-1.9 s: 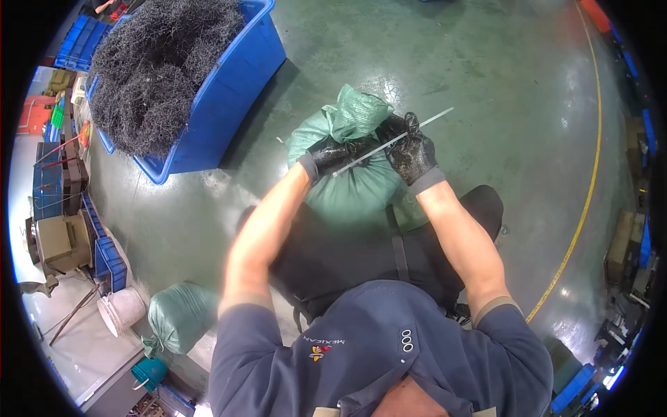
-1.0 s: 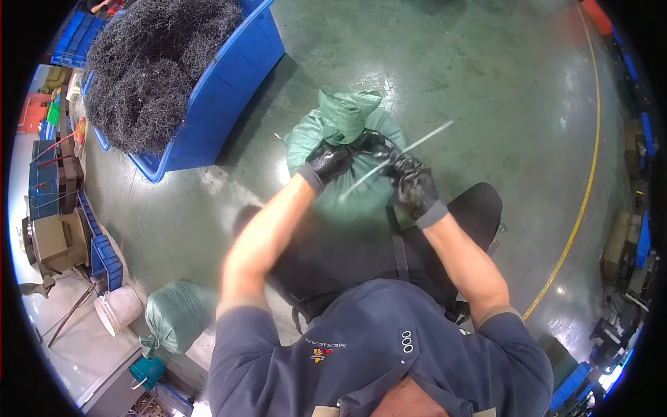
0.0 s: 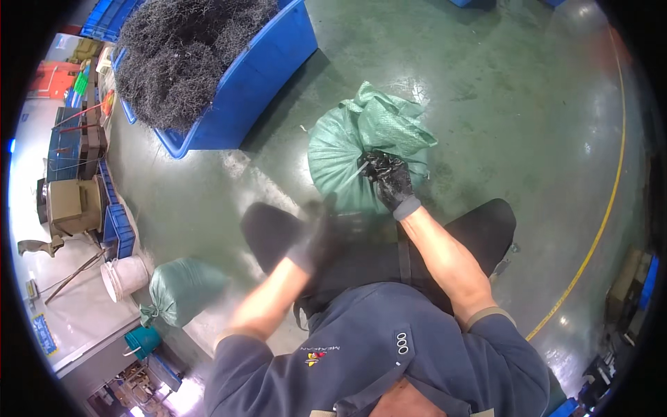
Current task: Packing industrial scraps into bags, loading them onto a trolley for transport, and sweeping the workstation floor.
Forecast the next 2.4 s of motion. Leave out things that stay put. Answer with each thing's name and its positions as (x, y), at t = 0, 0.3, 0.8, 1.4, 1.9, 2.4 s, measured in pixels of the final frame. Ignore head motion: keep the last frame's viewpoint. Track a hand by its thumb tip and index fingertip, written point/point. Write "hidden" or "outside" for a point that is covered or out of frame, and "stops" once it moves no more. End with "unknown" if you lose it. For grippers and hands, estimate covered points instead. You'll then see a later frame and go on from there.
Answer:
white cable tie: (361, 169) (358, 169) hidden hidden (383, 145) (376, 148)
left hand: (341, 198)/(357, 212) (333, 180)/(341, 178) (341, 143)/(350, 131) (376, 148)/(365, 149) (367, 146)/(357, 146) (363, 155)/(360, 146)
right hand: (372, 158)/(361, 159) (369, 166)/(358, 162) (368, 178)/(360, 162) (388, 178)/(380, 162) (394, 154)/(389, 145) (394, 171)/(395, 158)

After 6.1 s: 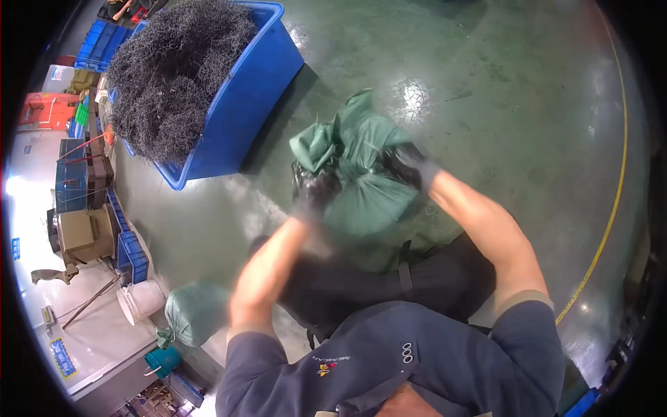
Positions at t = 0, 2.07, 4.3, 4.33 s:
green woven sack with a loose top: (360, 172) (333, 225) stops
left hand: (335, 162)/(338, 144) (403, 409)/(402, 411) outside outside
right hand: (374, 156)/(368, 163) (471, 293)/(463, 275) (166, 381)/(168, 382) (164, 382)/(165, 384)

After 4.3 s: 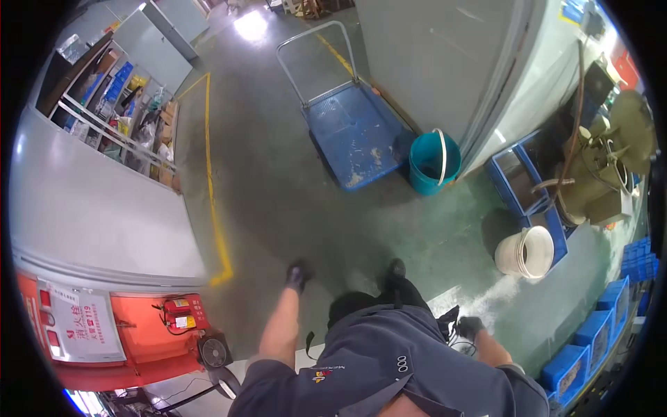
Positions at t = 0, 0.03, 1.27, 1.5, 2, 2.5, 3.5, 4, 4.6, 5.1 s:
blue platform trolley: (360, 133) (360, 133) (357, 139) (350, 133) (332, 138) (316, 128) (332, 204) (382, 259) (412, 300) (419, 305)
left hand: (305, 268)/(304, 264) (304, 264)/(302, 260) (300, 64)/(294, 58) (298, 55)/(296, 56) (270, 78)/(272, 81) (276, 72)/(276, 74) (334, 133)/(333, 135) (383, 155)/(385, 155) (436, 181)/(434, 183) (386, 197)/(388, 195)
right hand: (459, 325)/(457, 328) (458, 314)/(457, 317) (274, 278)/(271, 276) (236, 258)/(232, 254) (251, 159)/(256, 156) (233, 122)/(237, 125) (241, 168)/(242, 173) (288, 208)/(294, 216) (332, 273)/(345, 273) (334, 409)/(332, 401)

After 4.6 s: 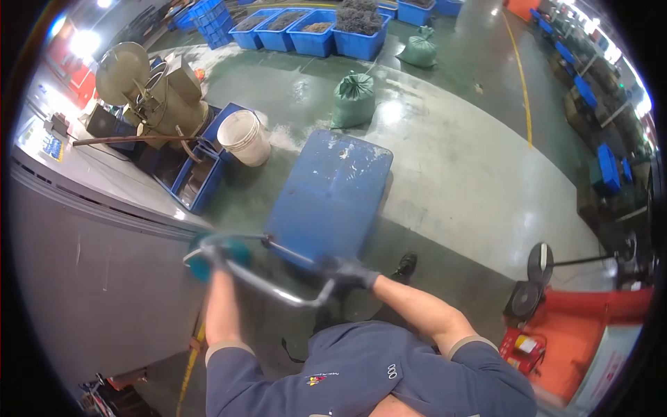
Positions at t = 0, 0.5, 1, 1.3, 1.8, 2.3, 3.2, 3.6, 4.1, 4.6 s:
blue platform trolley: (330, 198) (332, 200) (337, 200) (340, 204) (340, 200) (346, 197) stops
left hand: (220, 239)/(224, 241) (255, 274)/(253, 274) (263, 276)/(269, 279) (278, 276)/(280, 284) (325, 236)/(309, 247) (384, 113)/(379, 120) (374, 78)/(372, 83) (385, 89)/(384, 94) (381, 85)/(379, 92) (368, 83)/(368, 88)
right hand: (330, 271)/(325, 261) (454, 168)/(452, 177) (502, 175)/(504, 183) (462, 108)/(468, 116) (453, 92)/(462, 99) (460, 69)/(463, 70) (394, 29)/(391, 32) (364, 66)/(347, 73) (369, 88)/(368, 94) (366, 84)/(365, 90)

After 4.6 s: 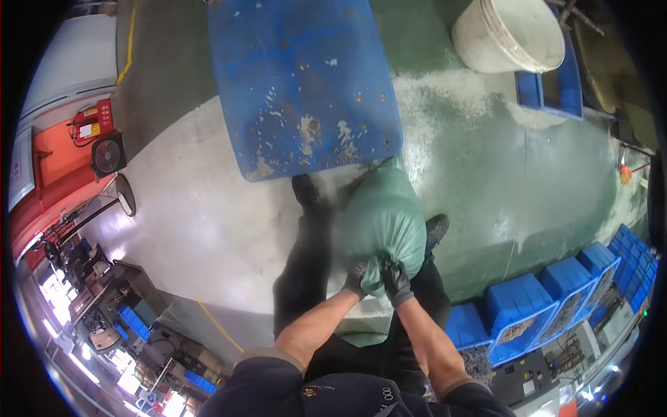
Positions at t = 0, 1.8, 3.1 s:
tied green woven sack: (384, 224) outside outside
left hand: (377, 273)/(374, 262) outside (306, 111)/(308, 122)
right hand: (378, 269)/(374, 254) outside (556, 231)/(552, 242)

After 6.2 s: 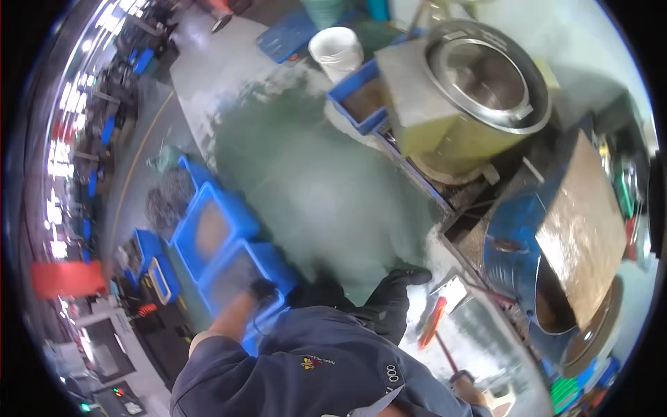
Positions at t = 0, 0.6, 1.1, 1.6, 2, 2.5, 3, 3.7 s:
orange broom with a red handle: (434, 325) (326, 187) (248, 64) (232, 19) outside (233, 6) (222, 14) (223, 12)
left hand: (276, 286)/(277, 289) (235, 272)/(237, 274) (210, 219)/(215, 223) (176, 131)/(178, 133) (178, 90)/(180, 92) (182, 72)/(183, 75) (180, 62)/(181, 65) (179, 69)/(178, 71)
right hand: (453, 378)/(458, 378) (377, 262)/(387, 271) (282, 113)/(285, 117) (241, 58)/(242, 65) (264, 20)/(263, 26) (219, 54)/(218, 57) (221, 42)/(224, 47) (201, 58)/(200, 64)

